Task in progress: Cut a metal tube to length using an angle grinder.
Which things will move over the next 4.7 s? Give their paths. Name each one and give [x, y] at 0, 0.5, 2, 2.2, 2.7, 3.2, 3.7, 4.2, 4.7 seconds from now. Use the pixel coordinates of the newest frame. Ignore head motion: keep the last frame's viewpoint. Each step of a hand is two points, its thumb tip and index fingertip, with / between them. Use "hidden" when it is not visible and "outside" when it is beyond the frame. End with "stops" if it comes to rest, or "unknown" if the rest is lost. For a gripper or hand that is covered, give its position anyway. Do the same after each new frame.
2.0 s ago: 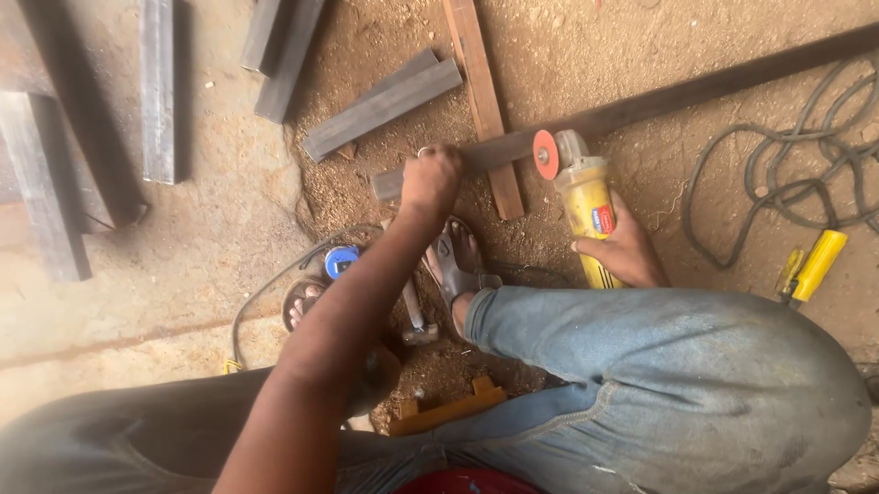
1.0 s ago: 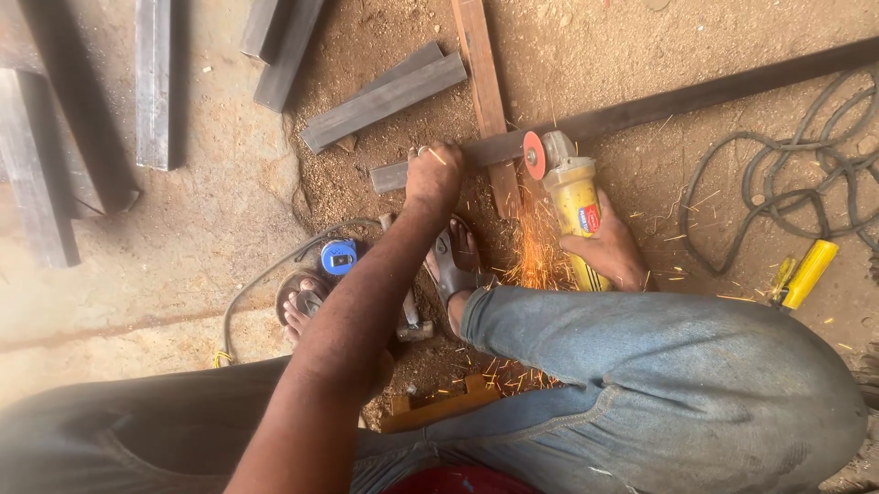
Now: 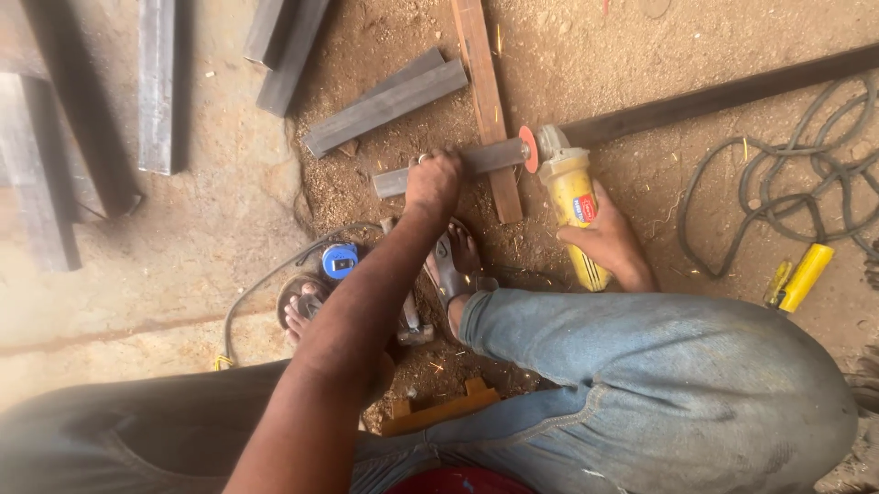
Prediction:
yellow angle grinder: [570, 200] [615, 193] [717, 218] [717, 212] [703, 203] [618, 184] [608, 164] [603, 164] [600, 165]
long dark metal tube: [646, 117] [696, 96] [705, 96] [697, 95] [616, 108] [535, 125] [506, 119] [503, 115] [499, 116]
short grey metal tube piece: [389, 108] [389, 108] [587, 133] [596, 128] [440, 160] [440, 148] [434, 132] stops
short dark metal tube piece: [453, 166] [359, 36] [329, 31] stops
left hand: [437, 192]/[444, 146] [392, 57]/[348, 5] [556, 150]/[570, 114] [560, 148]/[573, 114] [415, 174]/[415, 147] [437, 160]/[422, 143] [427, 159]/[410, 130] stops
right hand: [561, 235]/[583, 185] [597, 234]/[611, 199] [687, 242]/[714, 208] [688, 244]/[716, 210] [669, 241]/[694, 207] [598, 232]/[611, 192] [595, 214]/[610, 169] [591, 214]/[609, 169] [589, 213]/[602, 171]

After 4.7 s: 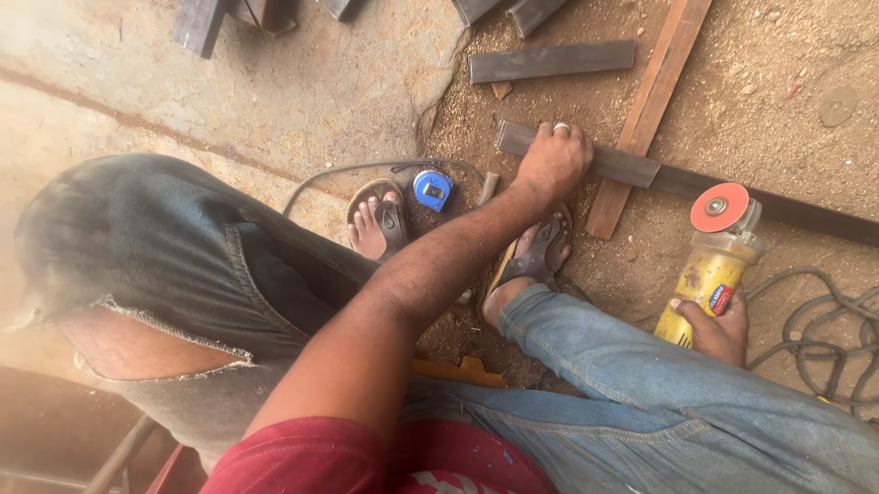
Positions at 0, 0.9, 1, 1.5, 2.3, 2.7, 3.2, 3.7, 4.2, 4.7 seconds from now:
yellow angle grinder: [711, 270] [661, 274] [660, 274] [671, 263] [675, 278] [664, 272] [657, 270] [655, 265] [657, 256] [658, 266]
long dark metal tube: [684, 182] [754, 225] [755, 225] [747, 227] [762, 227] [755, 226] [767, 236] [794, 251] [774, 244] [771, 248]
short grey metal tube piece: [578, 154] [561, 166] [563, 165] [562, 172] [531, 128] stops
left hand: [566, 173]/[575, 137] [554, 174]/[568, 150] [552, 175]/[566, 153] [552, 182]/[565, 155] [560, 168]/[567, 145] [553, 186]/[562, 158] [545, 191]/[556, 162] [559, 182]/[555, 168] [555, 185]/[555, 168] [551, 195]/[556, 177]
right hand: [677, 303]/[706, 276] [637, 307]/[686, 266] [636, 307]/[686, 266] [649, 287]/[699, 244] [648, 314]/[687, 274] [639, 305]/[686, 266] [631, 295]/[674, 264] [629, 294]/[661, 266] [630, 286]/[660, 262] [635, 293]/[672, 262]

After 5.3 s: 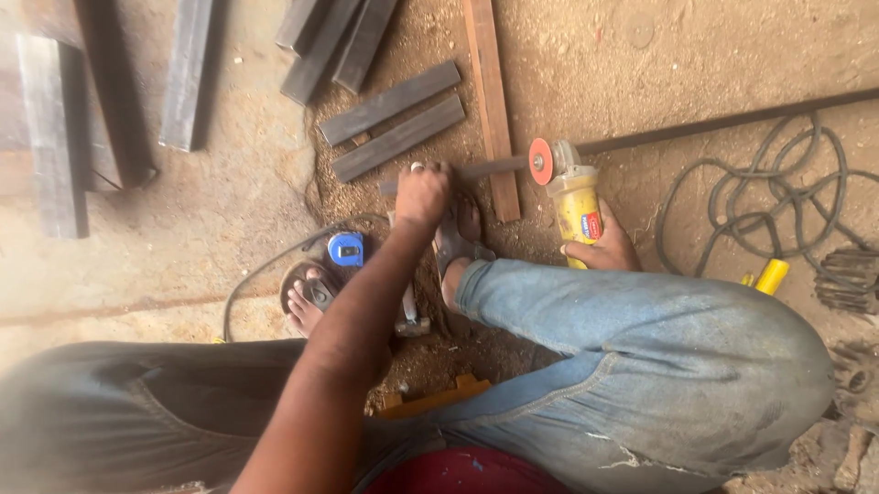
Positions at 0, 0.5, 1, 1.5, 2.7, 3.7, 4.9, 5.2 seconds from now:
yellow angle grinder: [575, 203] [566, 210] [564, 207] [564, 204] [563, 218] [566, 212] [578, 219] [566, 209]
long dark metal tube: [632, 140] [629, 139] [630, 139] [632, 139] [629, 145] [621, 150] [613, 145] [612, 150]
left hand: [440, 181]/[441, 169] [435, 188]/[437, 173] [434, 190]/[436, 174] [434, 195]/[438, 177] [452, 195]/[442, 165] [456, 195]/[452, 172] [447, 180]/[452, 160] [444, 183]/[449, 169]
right hand: [568, 247]/[582, 199] [560, 254]/[580, 201] [555, 249]/[579, 203] [555, 246]/[579, 201] [558, 259]/[574, 210] [559, 254]/[577, 198] [564, 266]/[574, 228] [556, 252]/[567, 209]

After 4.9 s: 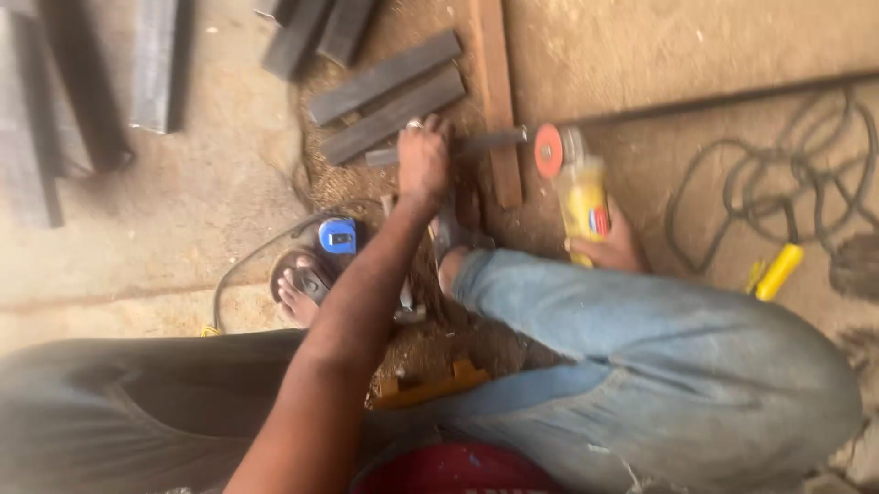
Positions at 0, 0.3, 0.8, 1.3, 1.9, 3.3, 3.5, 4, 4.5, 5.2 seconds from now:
yellow angle grinder: [584, 196] [572, 188] [567, 185] [564, 186] [578, 194] [558, 192] [557, 192] [554, 192] [563, 188] [588, 196]
long dark metal tube: [625, 115] [624, 120] [623, 118] [621, 119] [629, 111] [620, 117] [618, 118] [621, 119] [689, 103] [689, 103]
short dark metal tube piece: hidden hidden hidden hidden hidden hidden hidden hidden [431, 157] [322, 4]
left hand: [443, 157]/[448, 135] [440, 160]/[445, 145] [436, 163]/[442, 143] [436, 166]/[442, 144] [454, 146]/[440, 139] [438, 185]/[443, 138] [441, 187]/[443, 137] [437, 180]/[442, 137] [452, 183]/[444, 137] [407, 80]/[396, 66]
right hand: [569, 246]/[580, 205] [561, 234]/[572, 186] [558, 226]/[573, 180] [555, 228]/[574, 184] [571, 238]/[583, 191] [548, 231]/[575, 183] [547, 232]/[574, 185] [545, 232]/[571, 186] [553, 225]/[566, 191] [574, 226]/[587, 198]

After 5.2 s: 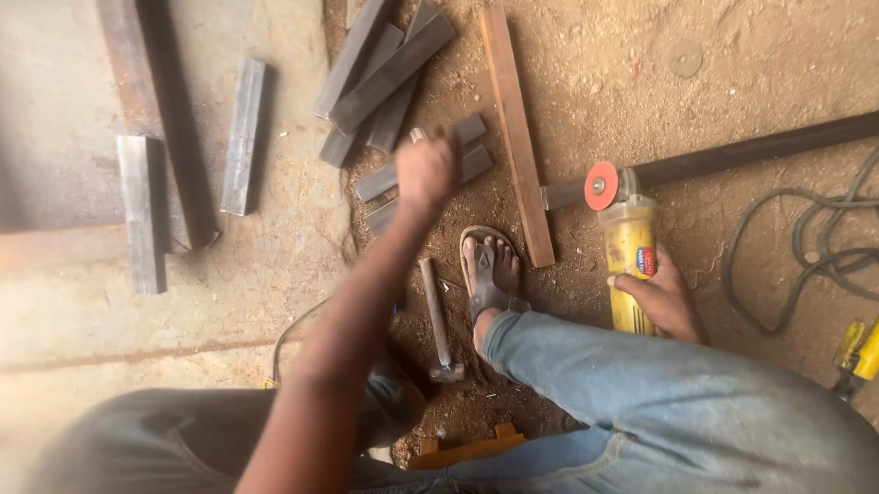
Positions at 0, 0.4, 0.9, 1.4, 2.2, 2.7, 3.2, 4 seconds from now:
yellow angle grinder: [628, 247] [639, 253] [667, 254] [708, 257] [646, 240] [622, 223] [617, 237] [589, 246]
long dark metal tube: [714, 159] [714, 159] [714, 159] [720, 158] [588, 193] [525, 192] [604, 180] [629, 174]
short grey metal tube piece: [409, 162] [422, 150] [522, 168] [590, 184] [460, 216] [447, 202] [475, 205] [469, 206]
left hand: [444, 142]/[435, 130] [410, 161]/[403, 139] [490, 182]/[501, 158] [563, 197]/[572, 165] [462, 225]/[463, 203] [467, 219]/[460, 185] [481, 216]/[475, 197] [468, 217]/[465, 193]
right hand: [613, 278]/[627, 249] [623, 280]/[638, 247] [647, 285]/[662, 251] [683, 288]/[698, 261] [631, 283]/[641, 249] [608, 268]/[620, 234] [606, 282]/[615, 252] [586, 288]/[601, 240]

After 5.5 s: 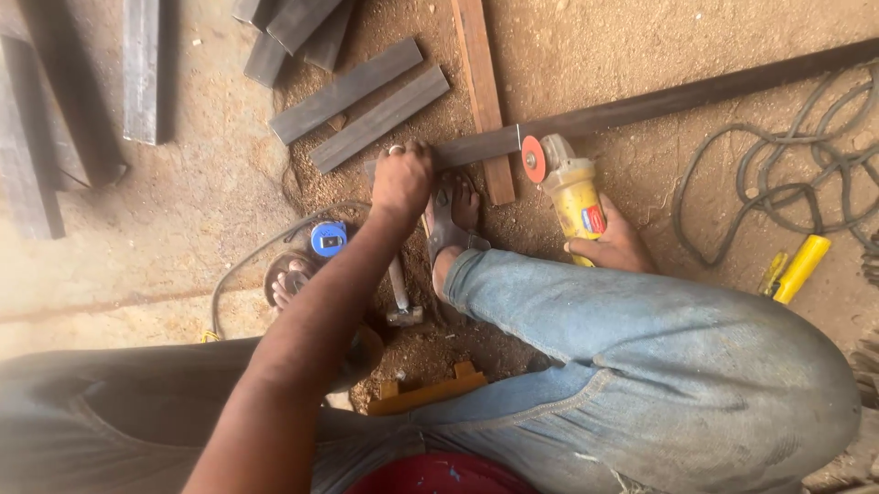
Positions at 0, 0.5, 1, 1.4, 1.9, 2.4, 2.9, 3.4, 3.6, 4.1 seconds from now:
yellow angle grinder: [574, 200] [567, 193] [563, 190] [564, 188] [563, 188] [565, 183] [568, 194] [586, 196] [577, 197] [576, 196]
left hand: [425, 174]/[416, 148] [422, 182]/[413, 148] [424, 182]/[415, 144] [427, 185]/[415, 146] [425, 190]/[416, 143] [424, 193]/[415, 150] [426, 189]/[421, 159] [434, 175]/[432, 159] stops
right hand: [570, 244]/[577, 197] [561, 235]/[584, 187] [557, 233]/[580, 186] [555, 231]/[581, 186] [555, 229]/[579, 186] [552, 226]/[579, 187] [560, 239]/[579, 201] [577, 243]/[587, 203] [570, 243]/[580, 203] [569, 244]/[583, 200]

